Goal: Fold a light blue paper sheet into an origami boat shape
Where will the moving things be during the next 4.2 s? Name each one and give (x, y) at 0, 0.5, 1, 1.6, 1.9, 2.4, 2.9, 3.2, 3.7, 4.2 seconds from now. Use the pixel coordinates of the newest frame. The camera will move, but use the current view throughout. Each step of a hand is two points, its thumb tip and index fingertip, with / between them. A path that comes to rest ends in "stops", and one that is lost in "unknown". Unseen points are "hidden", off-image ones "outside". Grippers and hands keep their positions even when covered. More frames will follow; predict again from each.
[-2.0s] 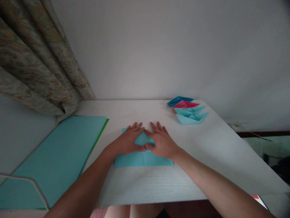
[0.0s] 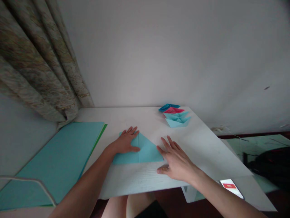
light blue folded paper sheet: (138, 149) (140, 149) (140, 150) (141, 149) (140, 148) (142, 148) (138, 150) (138, 150) (140, 148) (146, 158)
right hand: (158, 172)/(157, 148) (142, 134)/(146, 125) (140, 137)/(140, 128) (140, 129)/(150, 117) (142, 131)/(149, 118) (155, 141)/(157, 127) (139, 141)/(138, 130) (143, 146)/(141, 135) (149, 154)/(150, 142) (157, 146)/(158, 138)

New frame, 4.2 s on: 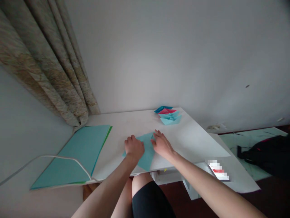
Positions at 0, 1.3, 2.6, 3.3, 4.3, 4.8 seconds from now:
left hand: (141, 141)/(136, 141) (138, 133)/(139, 128) (137, 133)/(132, 125) (133, 151)/(133, 137) (136, 135)/(130, 127) (138, 128)/(131, 122)
right hand: (153, 139)/(154, 134) (143, 134)/(149, 125) unknown

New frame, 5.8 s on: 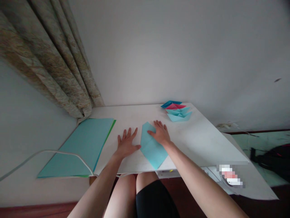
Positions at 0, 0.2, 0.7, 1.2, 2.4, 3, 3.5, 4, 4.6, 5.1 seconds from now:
light blue folded paper sheet: (154, 145) (154, 145) (154, 145) (153, 145) (150, 135) (150, 135) (151, 135) (152, 135) (146, 130) (147, 129)
left hand: (138, 146)/(136, 129) (138, 148)/(136, 129) (138, 146)/(135, 127) (140, 137)/(134, 121) (145, 133)/(144, 125) unknown

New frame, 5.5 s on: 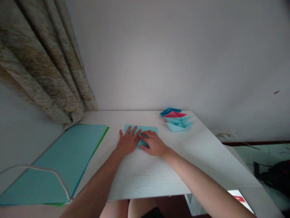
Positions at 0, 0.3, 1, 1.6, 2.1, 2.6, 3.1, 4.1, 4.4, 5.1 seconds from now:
light blue folded paper sheet: (141, 136) (141, 136) (142, 134) (141, 133) (141, 133) (143, 137) (146, 139) (145, 140) stops
left hand: (139, 137)/(142, 130) (135, 137)/(141, 133) (145, 150)/(147, 140) (144, 145)/(143, 137) (141, 140)/(143, 139) (139, 148)/(142, 140) (143, 155)/(145, 155) (145, 148)/(146, 140) (147, 149)/(145, 139) (144, 149)/(146, 143)
right hand: (142, 147)/(139, 138) (148, 152)/(142, 141) (148, 148)/(142, 139) (154, 143)/(149, 136) (149, 142)/(147, 141) (150, 139)/(154, 142) (148, 136)/(152, 141) (147, 135)/(148, 137) (149, 133)/(149, 135) (149, 136)/(150, 138)

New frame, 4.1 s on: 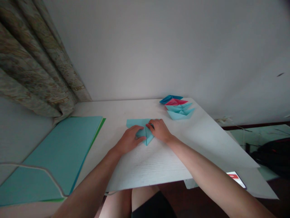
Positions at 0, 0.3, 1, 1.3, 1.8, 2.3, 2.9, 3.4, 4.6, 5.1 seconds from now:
light blue folded paper sheet: (145, 130) (144, 129) (145, 132) (147, 141) (147, 142) (147, 142) (147, 142) (147, 142) (146, 141) (145, 140)
left hand: (145, 138)/(146, 130) (147, 139)/(145, 129) (144, 140)/(146, 133) (144, 144)/(145, 143) (145, 146)/(146, 145) (145, 145)/(146, 146) (145, 145)/(146, 145) (145, 144)/(146, 145) (144, 142)/(145, 144) (143, 139)/(144, 141)
right hand: (147, 124)/(148, 126) (148, 123)/(149, 125) (149, 126)/(149, 128) (147, 133)/(149, 135) (147, 135)/(149, 137) (146, 136)/(148, 136) (146, 135)/(148, 136) (146, 136)/(148, 136) (146, 135)/(147, 135) (145, 133)/(147, 132)

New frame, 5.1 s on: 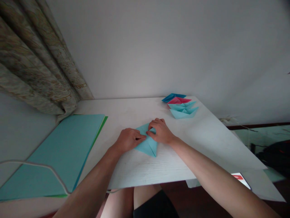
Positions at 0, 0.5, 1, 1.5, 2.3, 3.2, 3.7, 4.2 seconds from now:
light blue folded paper sheet: (147, 139) (145, 133) (141, 130) stops
left hand: (145, 138)/(146, 140) (142, 133)/(143, 134) (139, 130)/(138, 130) stops
right hand: (148, 131)/(149, 130) (147, 134)/(152, 112) (149, 128)/(157, 110) (147, 132)/(156, 111) (144, 135)/(156, 112) (149, 138)/(159, 113) (151, 139)/(159, 113) (151, 140)/(159, 114)

